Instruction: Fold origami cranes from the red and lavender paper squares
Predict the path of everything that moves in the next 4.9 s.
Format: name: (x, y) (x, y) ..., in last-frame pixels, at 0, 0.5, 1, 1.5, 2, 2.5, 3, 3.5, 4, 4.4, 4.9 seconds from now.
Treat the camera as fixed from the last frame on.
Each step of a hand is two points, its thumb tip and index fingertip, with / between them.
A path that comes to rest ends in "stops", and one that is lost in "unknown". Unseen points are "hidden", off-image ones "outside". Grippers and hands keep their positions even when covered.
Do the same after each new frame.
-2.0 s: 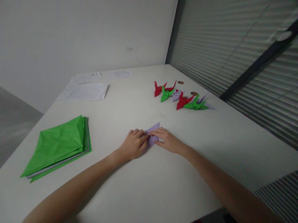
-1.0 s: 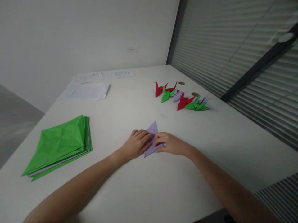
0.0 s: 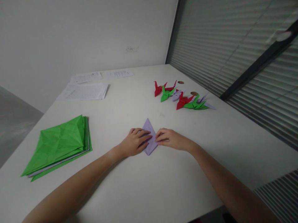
lavender folded origami paper: (150, 138) (150, 138) (153, 140) (153, 144) (151, 149) (152, 135) (150, 133) (149, 133) (148, 133) (150, 135) (150, 137)
left hand: (148, 144)/(153, 137) (151, 149)/(152, 135) (148, 144)/(153, 137) (145, 140)/(150, 135) (147, 144)/(147, 147) (156, 153)/(155, 146) (146, 145)/(150, 145) (147, 142)/(146, 143) (147, 145)/(146, 143) (149, 143)/(146, 146) (149, 140)/(151, 136)
right hand: (157, 143)/(154, 144) (159, 137)/(157, 139) (158, 140)/(152, 138) (156, 137)/(152, 134) (155, 144)/(152, 139) (157, 138)/(155, 121) (163, 139)/(155, 136) (158, 140)/(156, 141) (159, 136)/(158, 138) stops

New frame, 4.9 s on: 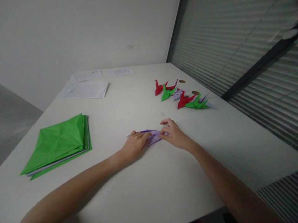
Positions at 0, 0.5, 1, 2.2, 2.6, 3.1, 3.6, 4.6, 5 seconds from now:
left hand: (149, 140)/(151, 136) (150, 145)/(147, 146) (149, 145)/(147, 145) (152, 148)/(152, 145) (153, 149)/(152, 143) (153, 149)/(151, 145) (154, 151)/(153, 142) (153, 149)/(155, 135) (153, 149)/(154, 133)
right hand: (159, 135)/(161, 137) (157, 138)/(156, 122) (156, 139)/(152, 124) (160, 136)/(157, 129) (163, 132)/(162, 132) (160, 130)/(162, 131) (162, 129)/(160, 131) (166, 134)/(164, 136) (168, 133)/(164, 136)

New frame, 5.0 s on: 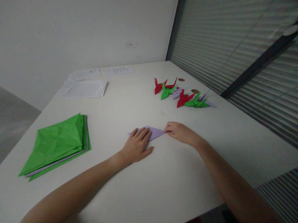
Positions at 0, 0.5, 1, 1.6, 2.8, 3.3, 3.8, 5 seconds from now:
left hand: (153, 148)/(153, 132) (153, 148)/(153, 132) (153, 148)/(153, 132) (150, 143)/(151, 135) (148, 138)/(150, 131) (146, 137)/(149, 132) (148, 140)/(154, 135) (149, 139)/(153, 138)
right hand: (167, 132)/(163, 135) (166, 133)/(156, 131) (170, 130)/(167, 133) (162, 134)/(158, 131) (160, 133)/(159, 133) (160, 134)/(160, 136) stops

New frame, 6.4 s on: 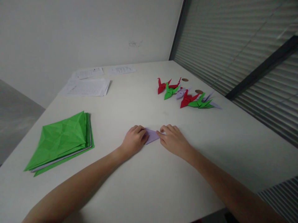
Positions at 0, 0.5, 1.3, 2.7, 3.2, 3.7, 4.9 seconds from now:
left hand: (148, 135)/(148, 134) (149, 137)/(148, 136) (154, 145)/(153, 131) (153, 142)/(153, 139) (151, 140)/(149, 140) (153, 147)/(153, 144) (152, 145)/(152, 148)
right hand: (162, 137)/(157, 134) (160, 139)/(157, 134) (159, 134)/(156, 132) (156, 141)/(153, 138) (158, 137)/(157, 138) (156, 138)/(156, 140) (157, 136)/(161, 137)

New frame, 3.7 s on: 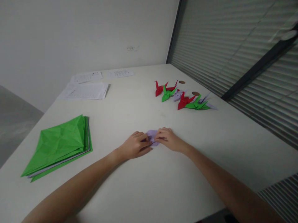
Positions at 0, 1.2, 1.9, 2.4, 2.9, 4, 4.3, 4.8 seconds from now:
left hand: (152, 149)/(152, 146) (150, 148)/(150, 150) (150, 147)/(150, 150) (150, 146)/(150, 150) (151, 149)/(155, 146) (150, 150)/(153, 147) (151, 153)/(156, 145) (152, 154)/(158, 144)
right hand: (154, 140)/(154, 142) (156, 138)/(159, 139) stops

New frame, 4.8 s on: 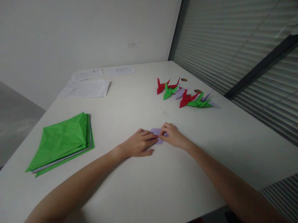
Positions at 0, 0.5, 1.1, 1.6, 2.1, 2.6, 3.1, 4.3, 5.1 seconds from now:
left hand: (154, 151)/(159, 142) (153, 152)/(159, 142) (154, 152)/(159, 142) (156, 152)/(157, 139) (155, 143)/(153, 135) (153, 143)/(154, 139) (154, 144)/(153, 142) (156, 150)/(156, 147) (156, 149)/(156, 147)
right hand: (159, 136)/(161, 137) (159, 137)/(161, 131) (164, 134)/(157, 135) (166, 134)/(155, 134) (164, 137)/(155, 139) (157, 140)/(153, 139) (157, 139)/(156, 140) (160, 136)/(162, 138) (160, 137)/(162, 137)

